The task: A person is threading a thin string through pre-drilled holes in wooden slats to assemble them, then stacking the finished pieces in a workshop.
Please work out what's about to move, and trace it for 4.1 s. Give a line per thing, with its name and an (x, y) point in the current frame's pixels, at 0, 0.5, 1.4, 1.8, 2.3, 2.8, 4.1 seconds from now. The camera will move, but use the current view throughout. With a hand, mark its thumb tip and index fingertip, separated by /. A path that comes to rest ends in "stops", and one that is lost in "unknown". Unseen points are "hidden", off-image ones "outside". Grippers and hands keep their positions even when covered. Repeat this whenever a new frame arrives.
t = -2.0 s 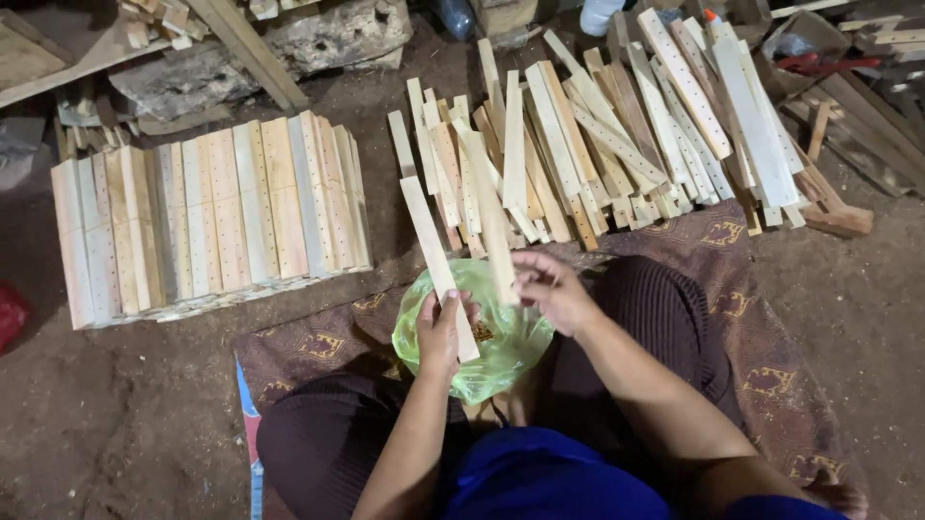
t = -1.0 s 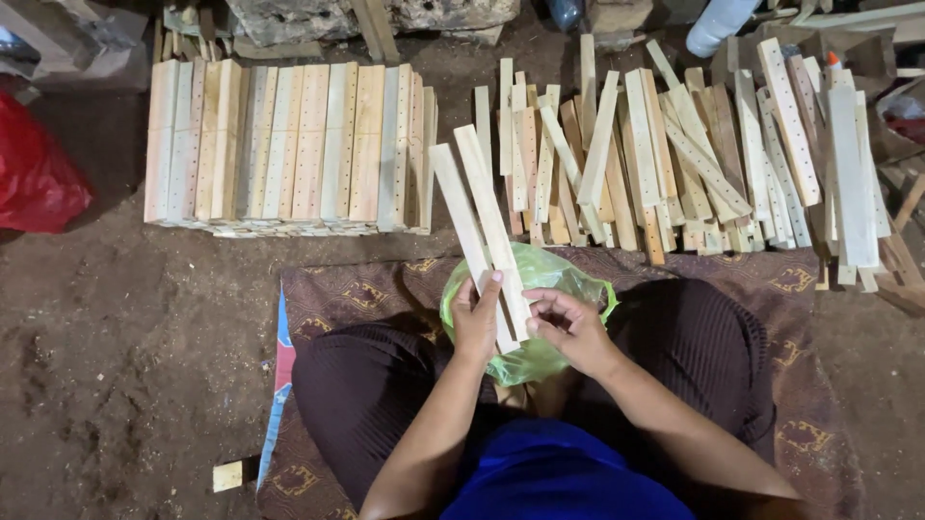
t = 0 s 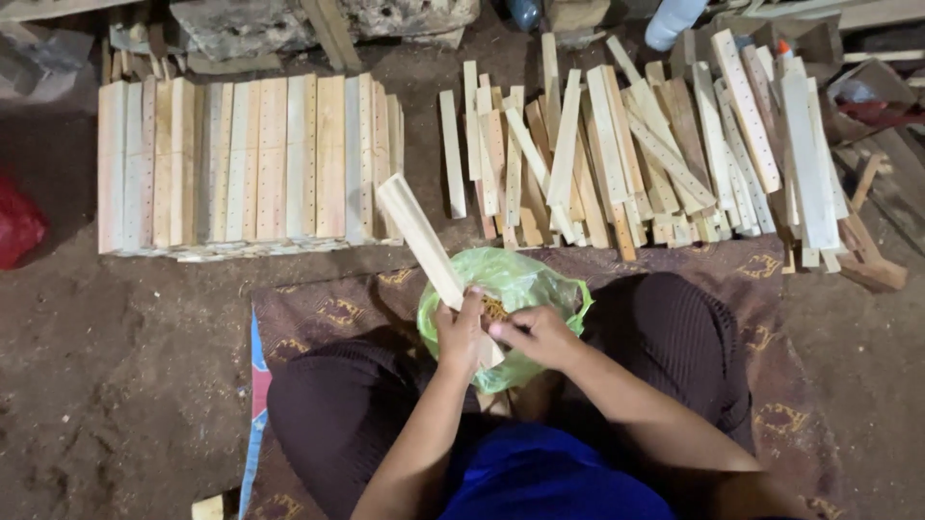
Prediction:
bundle of pale wooden slats: (439, 270) (462, 271) (447, 235) (455, 255) (464, 255) (434, 254) (423, 304)
left hand: (474, 285)/(468, 291) (490, 298)/(487, 299) (481, 256)/(472, 264) (483, 279)/(475, 281) (493, 281)/(483, 283) (465, 284)/(456, 283) (424, 281)/(423, 280)
right hand: (497, 331)/(509, 342) (621, 189)/(619, 185) (507, 312)/(508, 308) (619, 232)/(628, 233) (614, 228)/(616, 224) (502, 332)/(503, 315) (481, 372)/(477, 368)

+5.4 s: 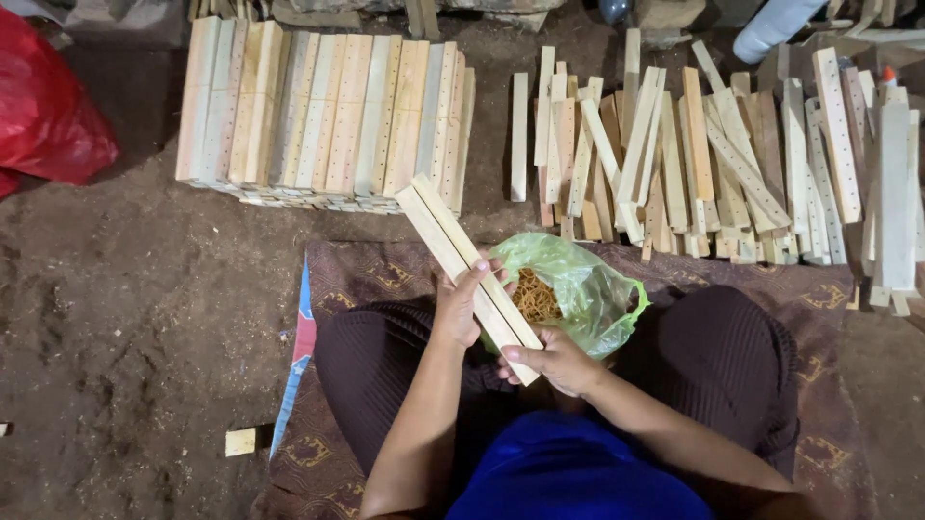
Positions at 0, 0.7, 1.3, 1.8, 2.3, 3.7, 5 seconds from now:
bundle of pale wooden slats: (471, 280) (467, 281) (478, 293) (487, 295) (498, 300) (512, 299) (534, 316)
yellow rubber band: hidden hidden hidden hidden hidden (543, 293) (574, 254)
left hand: (487, 260)/(481, 252) (475, 256)/(471, 247) (479, 263)/(478, 257) (489, 262)/(492, 258) (505, 267)/(506, 263) (534, 289)/(527, 282) (541, 340)/(530, 342)
right hand: (505, 349)/(507, 346) (506, 335)/(508, 343) (564, 291)/(559, 288) (560, 286)/(557, 278) (562, 294)/(558, 282) (563, 280)/(547, 249) (603, 245)/(599, 259)

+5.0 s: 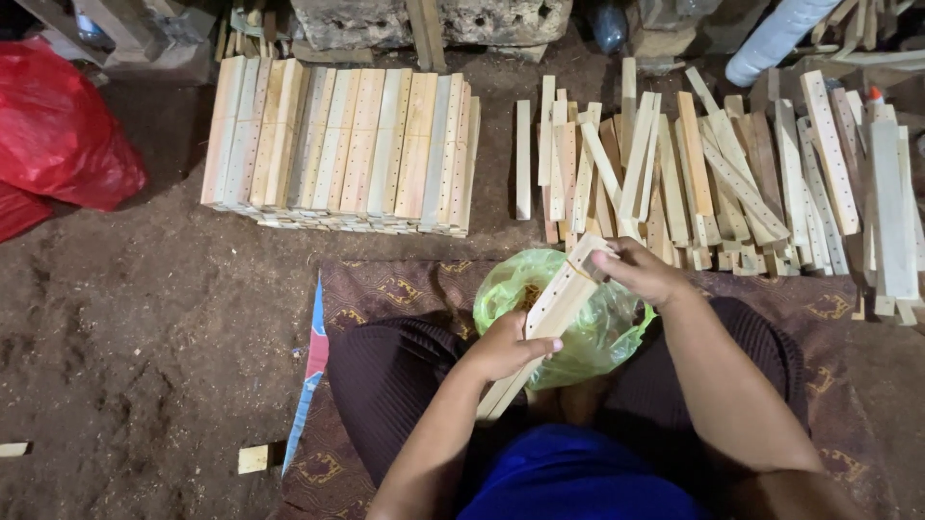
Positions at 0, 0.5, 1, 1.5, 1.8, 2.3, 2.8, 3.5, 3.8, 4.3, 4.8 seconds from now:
bundle of pale wooden slats: (543, 326) (528, 309) (540, 292) (549, 307) (544, 312) (559, 325) (582, 291) (573, 297) (573, 306) (580, 295) (566, 288)
yellow rubber band: (581, 267) (540, 241) (545, 265) (563, 268) (558, 269) (583, 268) (607, 267) (596, 255) (600, 260) (592, 271) (566, 271)
left hand: (552, 349)/(541, 352) (543, 311)/(535, 309) (559, 292)/(552, 290) (567, 322)/(562, 323) (560, 329)/(555, 337) (558, 347)/(560, 330) (537, 351)/(524, 328) (541, 362)/(530, 350) (542, 366)/(528, 356) (548, 363)/(534, 356) (545, 345)/(539, 354)
right hand: (608, 257)/(605, 271) (554, 279)/(567, 293) (611, 230)/(600, 219) (587, 220)/(596, 196) (569, 211)/(575, 202) (602, 216)/(598, 214) (650, 217)/(625, 219) (609, 234)/(585, 239) (624, 228)/(600, 227) (631, 206)/(599, 207) (606, 249)/(542, 245)

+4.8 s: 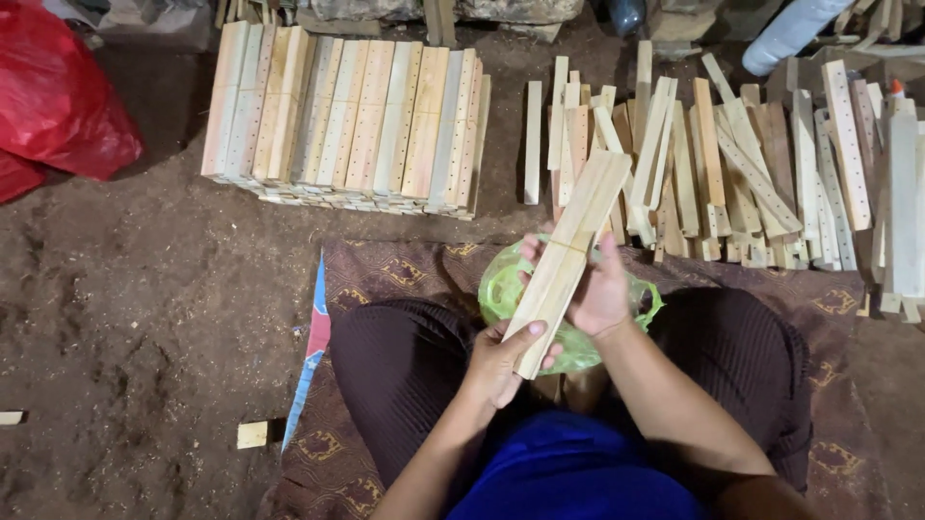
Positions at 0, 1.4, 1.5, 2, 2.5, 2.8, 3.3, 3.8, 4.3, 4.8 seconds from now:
bundle of pale wooden slats: (568, 264) (565, 281) (565, 281) (539, 256) (462, 191) (370, 96) (324, 99) (316, 89) stops
yellow rubber band: (569, 247) (567, 270) (566, 270) (538, 244) (460, 175) (373, 83) (327, 87) (317, 80) stops
left hand: (545, 319)/(538, 329) (550, 336)/(542, 325) (551, 337)/(543, 327) (537, 308)/(529, 305) (438, 219)/(453, 233) (338, 179)/(332, 184) (303, 168)/(292, 181) (271, 143)/(252, 162) (264, 160)/(245, 174) (395, 155)/(336, 127)
right hand: (611, 225)/(545, 220) (594, 186)/(599, 170) (595, 188)/(601, 172) (527, 248)/(526, 246) (462, 188)/(471, 181) (375, 96)/(383, 95) (335, 105)/(346, 96) (323, 96)/(336, 78) (379, 108)/(382, 101) (513, 200)/(531, 189)

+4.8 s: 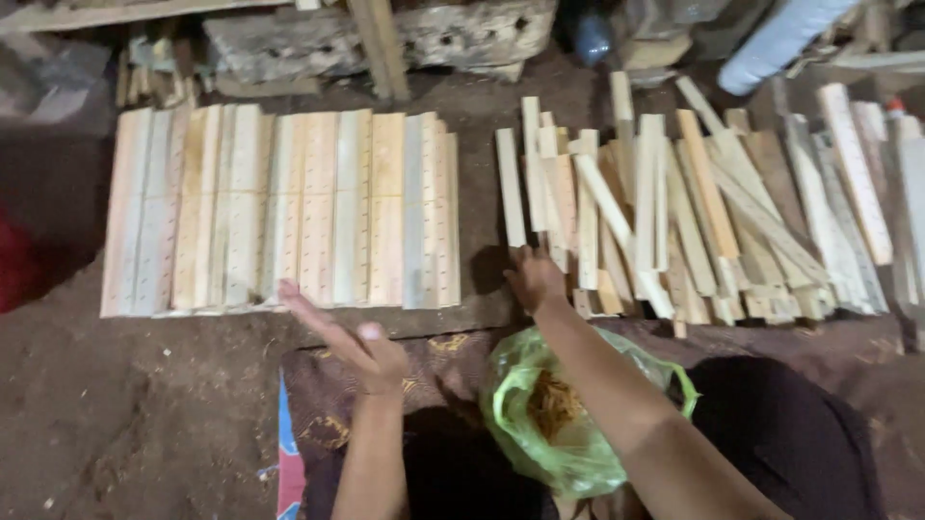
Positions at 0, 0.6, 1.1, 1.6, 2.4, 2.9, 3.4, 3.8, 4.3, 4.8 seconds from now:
bundle of drilled wooden slats: (510, 188) (543, 263) (546, 266) (571, 262) (572, 277) (585, 263) (557, 270) (563, 276) (566, 282) (572, 282)
left hand: (370, 318)/(285, 291) (579, 300)/(570, 292) (593, 312)/(582, 307) (609, 307)/(587, 297) (612, 315)/(584, 307) (595, 286)/(613, 315) (599, 309)/(579, 313) (606, 318)/(591, 315) (608, 322)/(592, 316) (616, 325)/(601, 320)
right hand: (506, 279)/(524, 262) (634, 326)/(635, 312) (648, 291)/(646, 283) (649, 347)/(645, 334) (628, 291)/(653, 286) (640, 321)/(633, 323) (620, 358)/(619, 345) (650, 278)/(657, 273) (678, 247)/(687, 246) (677, 251)/(689, 248)

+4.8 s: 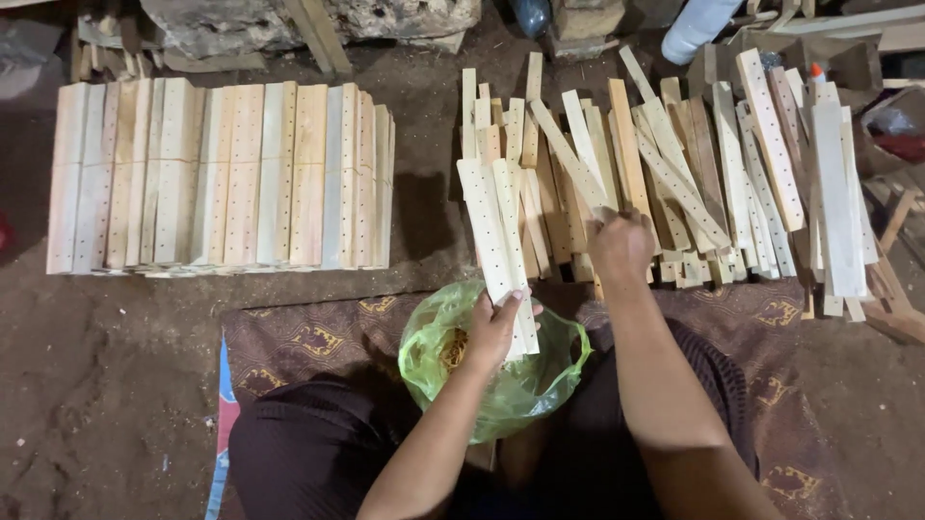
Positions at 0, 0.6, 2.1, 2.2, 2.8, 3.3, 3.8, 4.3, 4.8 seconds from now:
bundle of drilled wooden slats: (499, 257) (479, 273) (440, 334) (432, 330) (424, 360) (405, 361) (410, 356) (398, 353) (392, 354)
left hand: (516, 293)/(509, 290) (490, 314)/(493, 309) (462, 396)/(455, 364) (481, 398)/(458, 368) (446, 363)/(449, 348) (415, 363)/(421, 341) (426, 359)/(422, 347) (419, 357)/(413, 343) (393, 335)/(392, 331)
right hand: (593, 225)/(606, 222) (509, 382)/(525, 355) (495, 426)/(478, 387) (491, 427)/(474, 389) (476, 459)/(478, 433) (576, 360)/(500, 364) (553, 359)/(483, 375) (462, 432)/(460, 423) (490, 353)/(491, 350)

